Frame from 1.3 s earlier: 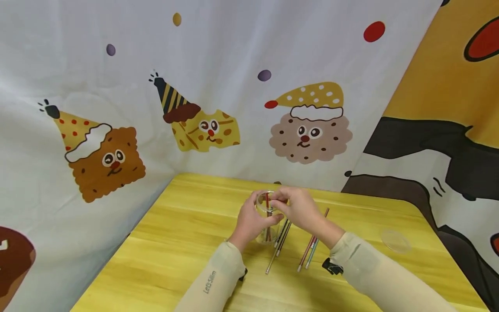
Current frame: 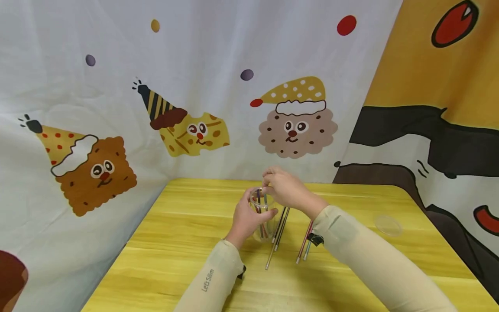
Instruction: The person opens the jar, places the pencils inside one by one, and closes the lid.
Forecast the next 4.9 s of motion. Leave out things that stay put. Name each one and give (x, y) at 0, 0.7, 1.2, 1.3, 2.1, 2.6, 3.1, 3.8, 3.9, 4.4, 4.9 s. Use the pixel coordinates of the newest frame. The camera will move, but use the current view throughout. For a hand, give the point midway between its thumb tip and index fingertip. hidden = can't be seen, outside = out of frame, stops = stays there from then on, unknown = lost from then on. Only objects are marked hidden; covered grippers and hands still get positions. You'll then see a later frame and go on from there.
teal blue pencil: (309, 246) (309, 246) (311, 238) (311, 238) (352, 236) (355, 241) (354, 240) (308, 187) (297, 180) (281, 176) (285, 170)
right hand: (265, 191) (324, 215) (323, 224) (324, 225) (351, 224) (352, 224) (352, 224) (312, 166) (305, 159) (292, 154) (300, 147)

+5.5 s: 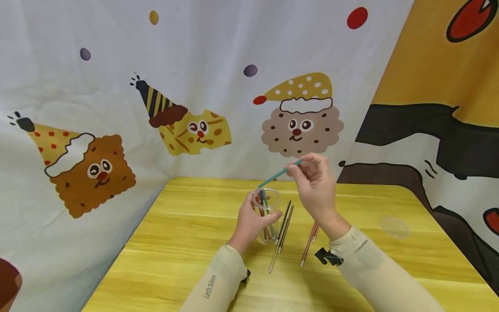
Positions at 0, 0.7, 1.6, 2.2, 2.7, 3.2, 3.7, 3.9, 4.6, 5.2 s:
teal blue pencil: (279, 174) (281, 176) (269, 221) hidden hidden hidden hidden hidden hidden hidden
red pencil: (317, 230) (317, 230) (317, 230) (319, 223) (324, 224) (357, 223) (304, 157) (282, 170) (265, 221) (264, 223)
right hand: (297, 164) (297, 166) (263, 199) (330, 206) (330, 213) (352, 206) (319, 128) (291, 145) (257, 197) (258, 204)

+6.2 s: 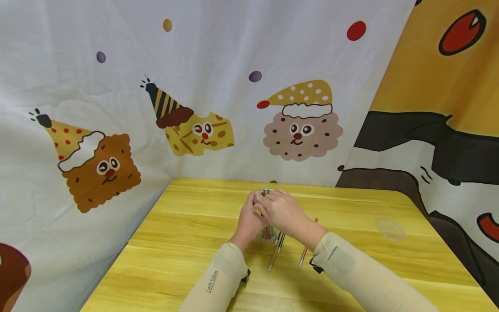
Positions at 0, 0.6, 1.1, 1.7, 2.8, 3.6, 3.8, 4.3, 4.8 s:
red pencil: (266, 231) (265, 229) (264, 212) (264, 212) hidden hidden hidden hidden hidden
red pencil: (306, 249) (306, 249) (306, 249) (306, 249) (306, 249) (306, 249) (306, 249) (314, 241) (316, 240)
right hand: (256, 202) (257, 198) (275, 191) (276, 192) (293, 220) (296, 221) (300, 218) (305, 218) (318, 215)

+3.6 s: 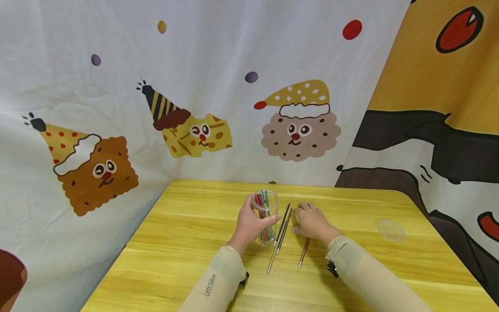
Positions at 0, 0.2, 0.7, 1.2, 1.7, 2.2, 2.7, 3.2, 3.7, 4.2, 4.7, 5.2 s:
red pencil: (306, 245) (306, 245) (308, 244) (311, 243) (311, 244) (330, 249) (311, 213) (267, 194) (260, 222) (263, 225) hidden hidden
right hand: (295, 222) (299, 219) (304, 218) (317, 216) (317, 220) (315, 230) (303, 192) (272, 169) (259, 202) (257, 201) (290, 196) (286, 226)

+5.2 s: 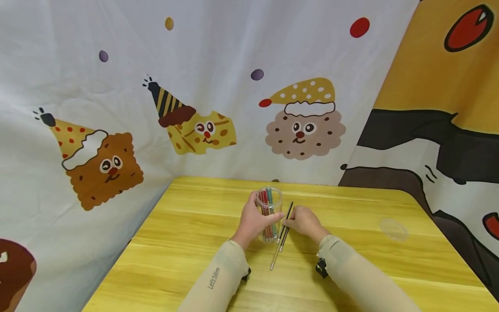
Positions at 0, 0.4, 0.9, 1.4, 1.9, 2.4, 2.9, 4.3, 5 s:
black pencil: (287, 230) (289, 231) (318, 234) (296, 167) (273, 199) (270, 212) stops
yellow pencil: (278, 247) (278, 247) (278, 247) (278, 247) (278, 247) (278, 247) (278, 247) (303, 228) (281, 181)
right hand: (290, 224) (294, 225) (316, 225) (301, 158) (271, 176) (268, 191) (289, 197) (298, 207) (293, 157)

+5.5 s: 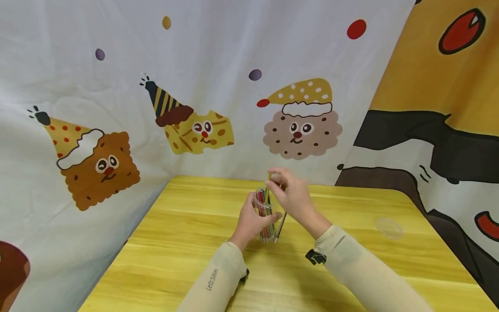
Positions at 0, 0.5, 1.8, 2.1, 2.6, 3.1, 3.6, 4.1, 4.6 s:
yellow pencil: (270, 205) (267, 220) hidden hidden hidden hidden hidden hidden hidden
dark gray pencil: (282, 223) (282, 223) (282, 223) (283, 223) (302, 223) (287, 156) (272, 208) (272, 213) (272, 213)
right hand: (269, 177) (262, 195) (286, 199) (287, 214) (294, 216) (290, 149) (271, 177) (261, 186) (270, 178)

